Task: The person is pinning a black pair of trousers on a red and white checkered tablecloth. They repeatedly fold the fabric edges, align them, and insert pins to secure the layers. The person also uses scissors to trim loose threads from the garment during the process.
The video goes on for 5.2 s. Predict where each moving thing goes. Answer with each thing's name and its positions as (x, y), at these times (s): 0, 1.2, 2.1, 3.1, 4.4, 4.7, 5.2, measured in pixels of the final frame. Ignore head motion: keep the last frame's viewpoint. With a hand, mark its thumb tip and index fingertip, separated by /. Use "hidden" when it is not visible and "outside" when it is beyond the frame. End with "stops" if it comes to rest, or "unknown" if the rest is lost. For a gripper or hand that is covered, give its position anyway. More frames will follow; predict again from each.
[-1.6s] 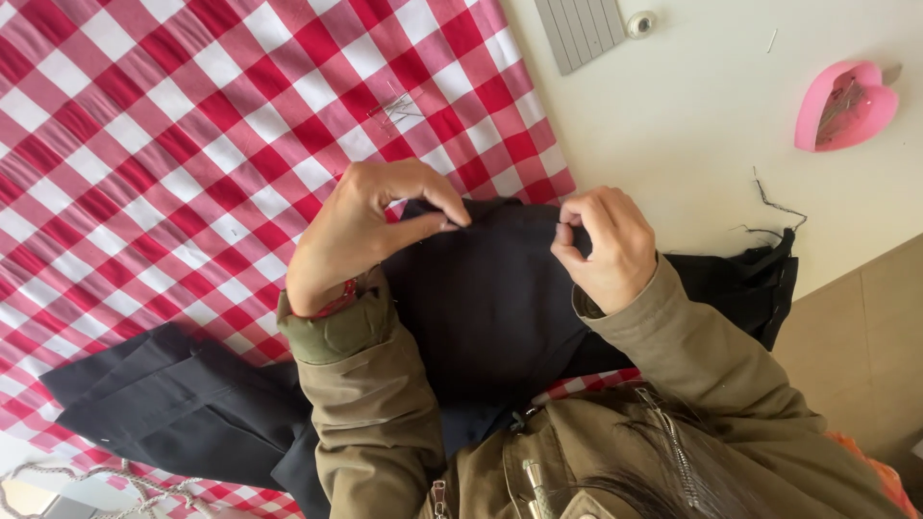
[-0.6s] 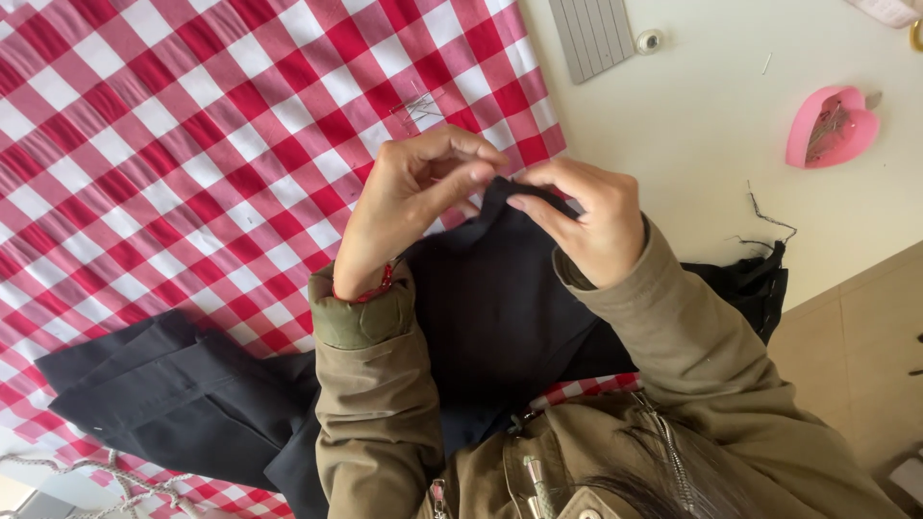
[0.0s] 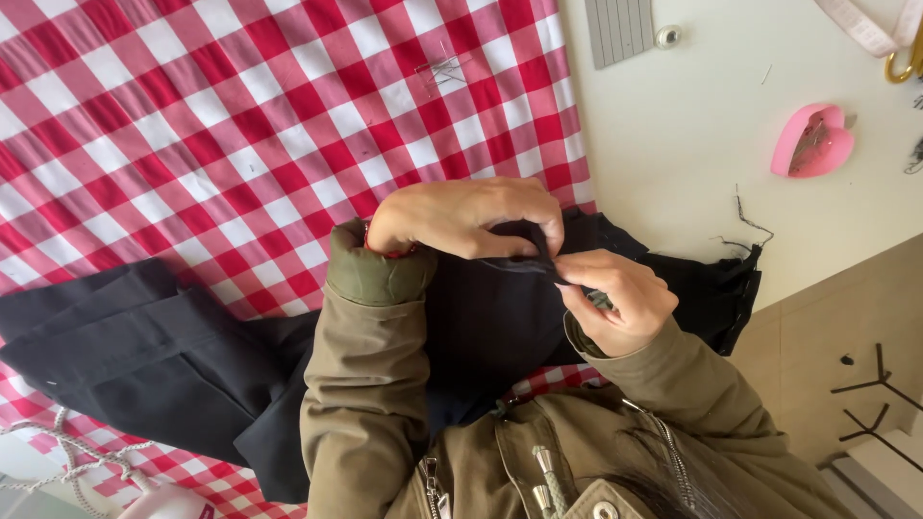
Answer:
black trousers: (454, 339) (455, 342) (453, 345) (453, 341) (473, 327) stops
left hand: (533, 259)/(556, 245) (532, 249)/(552, 237) (539, 218)/(564, 207) (560, 181)/(569, 157) (511, 95)/(514, 92) (504, 94)/(510, 91) (511, 104)/(520, 89)
right hand: (556, 270)/(569, 264) (579, 250)/(593, 232) (577, 244)/(582, 235) (563, 176)/(593, 136) (590, 237)/(597, 209) (609, 237)/(620, 228) (610, 235)/(620, 220)

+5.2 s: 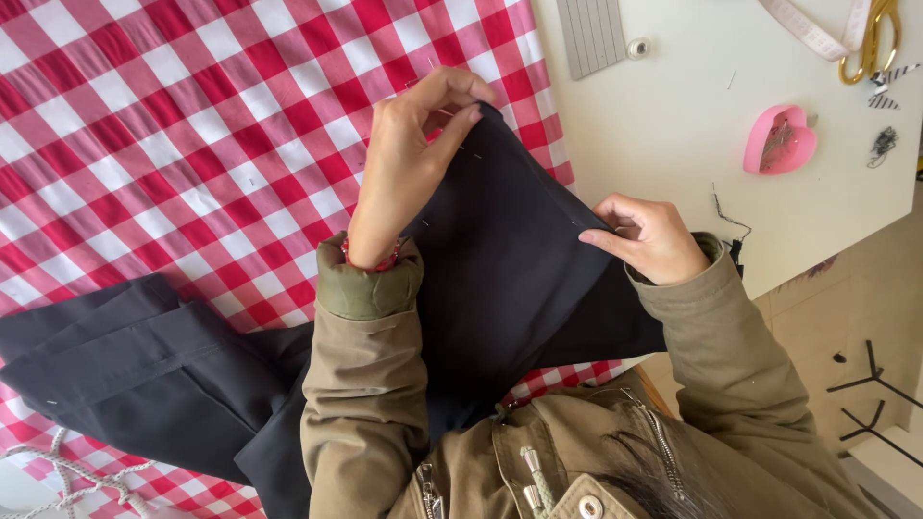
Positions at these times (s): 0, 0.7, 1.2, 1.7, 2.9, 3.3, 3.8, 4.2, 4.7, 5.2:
black trousers: (454, 329) (449, 339) (402, 368) (424, 389) (438, 354) (430, 354) (399, 355) (376, 370) (354, 390) (382, 379)
left hand: (478, 110)/(486, 96) (500, 161)/(491, 121) (420, 277)/(404, 260) (472, 279)/(460, 254) (457, 138)/(441, 138) (447, 161)/(431, 151) (404, 231)/(391, 218) (365, 299)/(353, 281) (344, 335)/(333, 315) (386, 281)/(375, 264)
right hand: (586, 237)/(595, 223) (507, 131)/(516, 126) (544, 107)/(557, 99) (585, 183)/(599, 181) (488, 112)/(493, 83) (499, 139)/(486, 113) (510, 164)/(467, 124) (502, 174)/(466, 131) (508, 183)/(465, 132) (503, 182)/(468, 135)

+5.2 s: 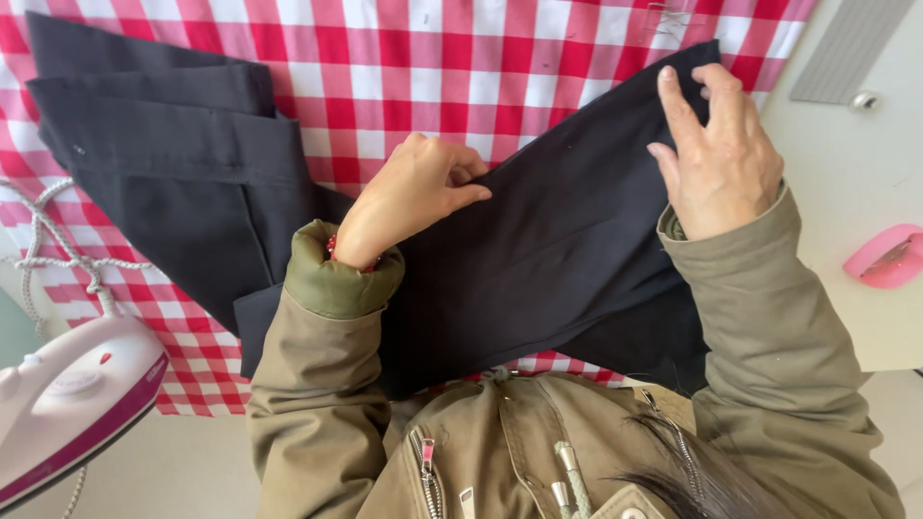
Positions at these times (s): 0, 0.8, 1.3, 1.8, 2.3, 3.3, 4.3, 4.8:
black trousers: (433, 296) (504, 267) (508, 255) (492, 267) (485, 274) stops
left hand: (485, 196)/(479, 173) (632, 109)/(640, 70) (592, 135)/(585, 105) (588, 133)/(586, 103) (590, 109)/(591, 89) (591, 102)/(596, 85) (596, 101)/(603, 77) (593, 93)/(594, 69)
right hand: (655, 151)/(668, 81) (673, 139)/(690, 90) (675, 89)/(690, 78) (687, 53)/(696, 54) (611, 118)/(620, 98) (598, 120)/(609, 112) (601, 122)/(631, 138) (603, 125)/(634, 132)

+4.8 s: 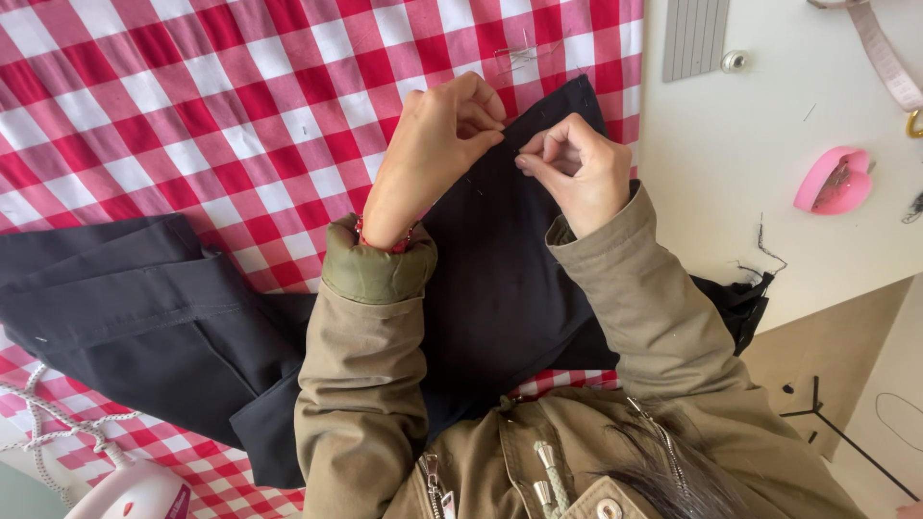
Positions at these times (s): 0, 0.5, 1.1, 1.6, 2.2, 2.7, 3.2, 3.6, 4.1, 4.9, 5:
black trousers: (459, 324) (451, 328) (448, 317) (449, 321) (443, 319) (422, 323) (414, 322) stops
metal sewing pin: hidden hidden hidden (548, 131) (497, 206) (509, 180) (458, 196) (458, 193) (452, 199) (466, 182) (467, 180)
left hand: (500, 136)/(494, 117) (507, 134)/(503, 102) (497, 144)/(492, 118) (499, 149)/(497, 118) (492, 162)/(485, 129) (450, 198)/(447, 172) (441, 193)/(439, 177) (441, 197)/(442, 180) (437, 188)/(444, 173) (435, 177)/(439, 154) (438, 168)/(443, 141)
right hand: (523, 156)/(551, 158) (581, 52)/(580, 27) (601, 53)/(599, 40) (554, 133)/(559, 126) (510, 207)/(511, 199) (516, 187)/(520, 182) (463, 209)/(470, 204) (459, 205)/(467, 202) (457, 206)/(488, 208) (498, 197)/(518, 187) (523, 187)/(538, 172)

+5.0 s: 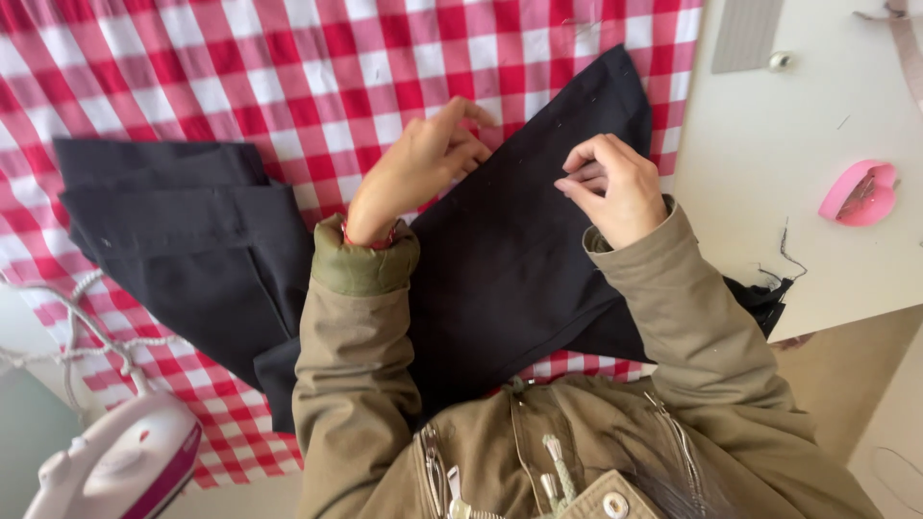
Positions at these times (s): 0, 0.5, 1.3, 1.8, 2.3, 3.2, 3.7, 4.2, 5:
black trousers: (444, 300) (479, 285) (479, 280) (480, 277) (480, 279) (497, 282) stops
metal sewing pin: (510, 169) (524, 156) stops
left hand: (480, 156)/(487, 131) (549, 121)/(540, 89) (550, 105)/(534, 78) (555, 113)/(543, 83) (546, 108)/(534, 84) (577, 92)/(565, 61) (570, 89)/(560, 59) (578, 90)/(574, 54) (565, 90)/(555, 62)
right hand: (558, 182)/(574, 166) (557, 139)/(572, 123) (559, 134)/(571, 139) (556, 124)/(568, 130) (556, 128)/(568, 133) (585, 113)/(598, 104) (585, 111)/(599, 113) (586, 112)/(597, 110) (585, 109)/(592, 109)

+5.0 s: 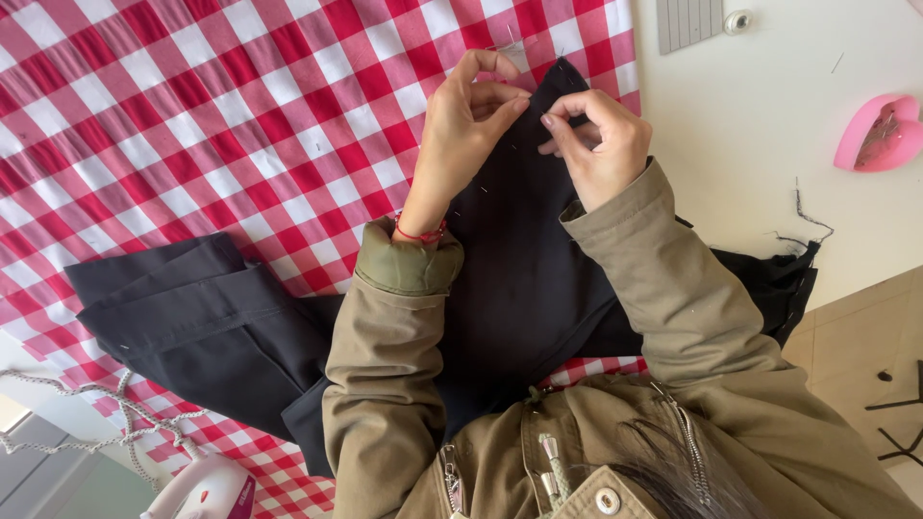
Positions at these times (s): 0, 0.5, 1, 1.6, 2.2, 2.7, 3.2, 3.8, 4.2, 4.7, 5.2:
black trousers: (473, 314) (469, 320) (393, 359) (373, 474) (385, 402) (468, 373) (441, 379) outside (332, 290) (395, 260) (434, 269)
left hand: (523, 99)/(507, 72) (529, 99)/(516, 77) (466, 271)/(468, 224) outside/(350, 509) (481, 346)/(455, 321) (527, 409)/(544, 397) (532, 443)/(542, 440) outside (238, 310)/(228, 309) (458, 115)/(419, 88) (538, 117)/(502, 110)
right hand: (547, 116)/(555, 115) (565, 105)/(581, 85) (620, 182)/(642, 166) outside (763, 253)/(790, 235) (745, 289)/(768, 281) (720, 232)/(739, 220) outside (573, 41)/(594, 6) (548, 149)/(543, 141) (548, 95)/(553, 87)

